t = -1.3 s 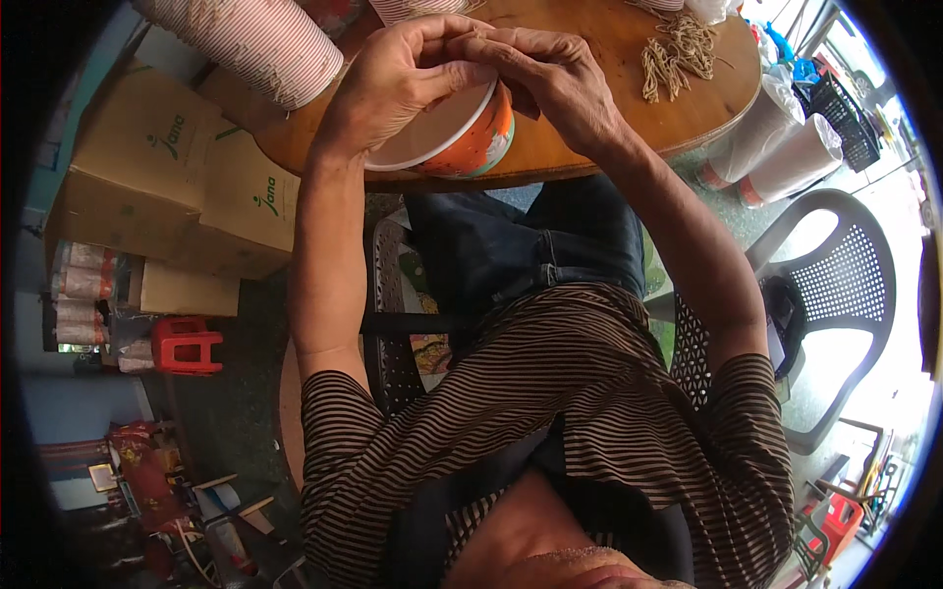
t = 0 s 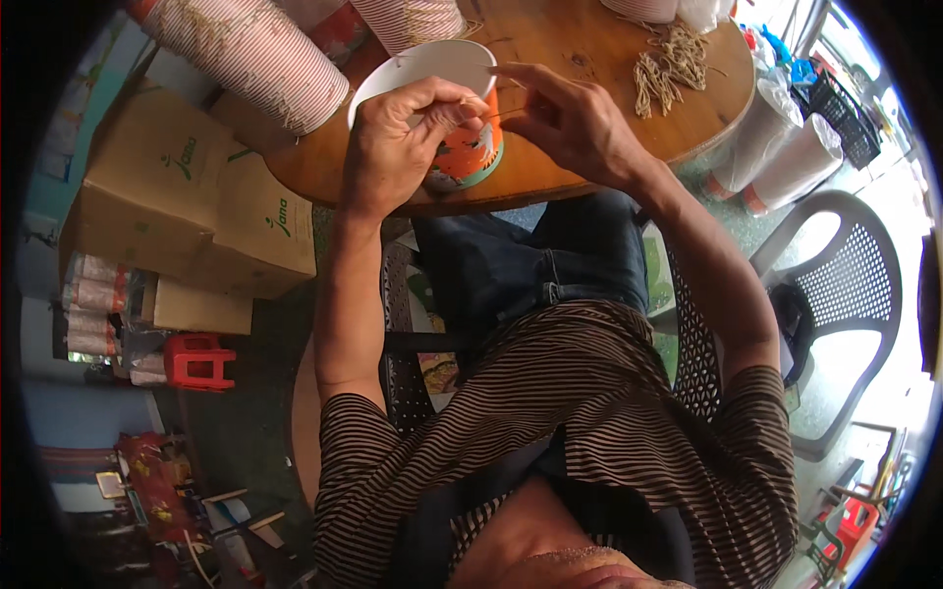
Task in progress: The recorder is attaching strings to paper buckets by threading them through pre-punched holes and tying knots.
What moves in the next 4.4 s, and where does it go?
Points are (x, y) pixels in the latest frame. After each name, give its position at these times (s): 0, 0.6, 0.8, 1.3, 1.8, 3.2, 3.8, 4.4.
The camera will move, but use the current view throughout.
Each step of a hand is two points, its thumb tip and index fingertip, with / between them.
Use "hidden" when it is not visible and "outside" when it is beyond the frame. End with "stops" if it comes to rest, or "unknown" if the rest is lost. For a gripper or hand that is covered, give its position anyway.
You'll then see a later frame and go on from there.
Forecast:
orange paper bucket with white interior: (439, 112) (460, 96) (460, 96) (460, 96) (460, 96) (460, 96) (460, 96) (485, 111)
thin tan string: (500, 115) (511, 125) (527, 122) (524, 120) (521, 121) (498, 105) (503, 96) (509, 103)
left hand: (471, 104)/(484, 104) (496, 147)/(489, 140) (504, 149)/(500, 145) (500, 152)/(496, 149) (500, 150)/(496, 145) (482, 123)/(481, 116) (486, 107)/(488, 114) (480, 106)/(484, 79)
right hand: (513, 127)/(502, 74) (546, 159)/(536, 108) (553, 156)/(548, 108) (553, 151)/(549, 106) (551, 146)/(546, 101) (521, 96)/(513, 86) (525, 118)/(514, 105) (517, 132)/(507, 124)

